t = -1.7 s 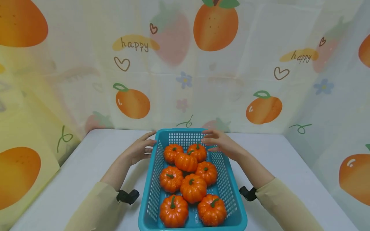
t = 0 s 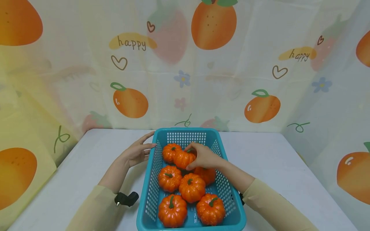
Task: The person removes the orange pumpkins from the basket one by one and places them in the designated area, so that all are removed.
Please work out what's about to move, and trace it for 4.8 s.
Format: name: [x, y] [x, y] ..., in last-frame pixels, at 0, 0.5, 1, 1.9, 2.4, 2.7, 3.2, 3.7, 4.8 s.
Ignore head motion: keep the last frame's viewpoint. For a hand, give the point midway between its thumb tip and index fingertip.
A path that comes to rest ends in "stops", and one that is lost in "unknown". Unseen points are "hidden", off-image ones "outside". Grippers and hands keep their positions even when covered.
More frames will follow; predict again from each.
small orange pumpkin: [185, 159] [187, 152] [198, 140] [222, 125] [232, 128] [234, 131] [231, 135] [229, 139] [230, 142]
right hand: [182, 159] [184, 152] [194, 140] [219, 125] [228, 128] [230, 130] [228, 135] [225, 138] [228, 139]

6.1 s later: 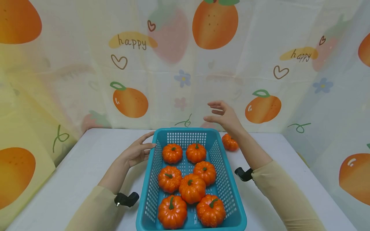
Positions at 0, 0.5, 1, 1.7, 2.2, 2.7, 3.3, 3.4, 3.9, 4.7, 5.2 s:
small orange pumpkin: [172, 153] [172, 153] [172, 153] [172, 153] [172, 154] [171, 156] [174, 149] [176, 146] [183, 134] [214, 118] [237, 121]
right hand: [203, 111] [182, 115] [169, 131] [165, 149] [166, 153] [166, 155] [169, 148] [171, 145] [178, 132] [210, 116] [233, 118]

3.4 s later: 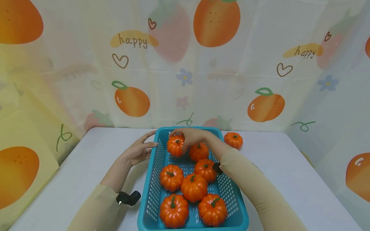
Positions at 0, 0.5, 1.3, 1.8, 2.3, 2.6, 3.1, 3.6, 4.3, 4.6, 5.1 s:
small orange pumpkin: [177, 145] [184, 133] [216, 117] [239, 119] [252, 128] [253, 132] [254, 140] stops
right hand: [172, 144] [179, 132] [211, 115] [235, 117] [247, 125] [249, 130] [250, 137] [249, 138] [250, 137] [251, 136] [253, 126]

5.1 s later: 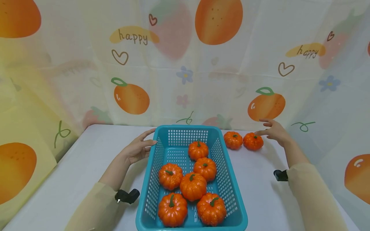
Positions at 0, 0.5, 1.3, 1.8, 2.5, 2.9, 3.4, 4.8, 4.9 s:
small orange pumpkin: [193, 186] [193, 186] [193, 186] [193, 186] [191, 187] [190, 188] [190, 186] [221, 135] [225, 132]
right hand: [253, 126] [233, 122] [204, 150] [192, 169] [184, 183] [184, 190] [184, 187] [215, 134] [221, 130]

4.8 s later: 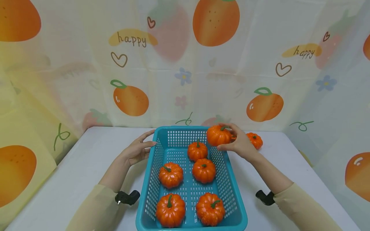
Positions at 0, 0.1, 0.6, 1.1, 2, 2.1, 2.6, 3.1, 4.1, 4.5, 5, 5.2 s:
small orange pumpkin: [220, 135] [224, 132] [249, 124] [264, 123] [276, 133] [275, 134] [272, 140] stops
right hand: [214, 135] [220, 131] [245, 122] [259, 121] [272, 131] [272, 133] [268, 139] [269, 142] [269, 141] [273, 136] [270, 120] [260, 112]

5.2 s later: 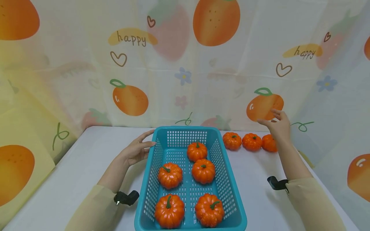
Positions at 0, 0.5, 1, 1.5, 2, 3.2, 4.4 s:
small orange pumpkin: [197, 151] [197, 151] [197, 151] [197, 151] [197, 151] [195, 152] [197, 131]
right hand: [260, 112] [231, 97] [204, 105] [192, 124] [188, 133] [187, 149] [193, 127]

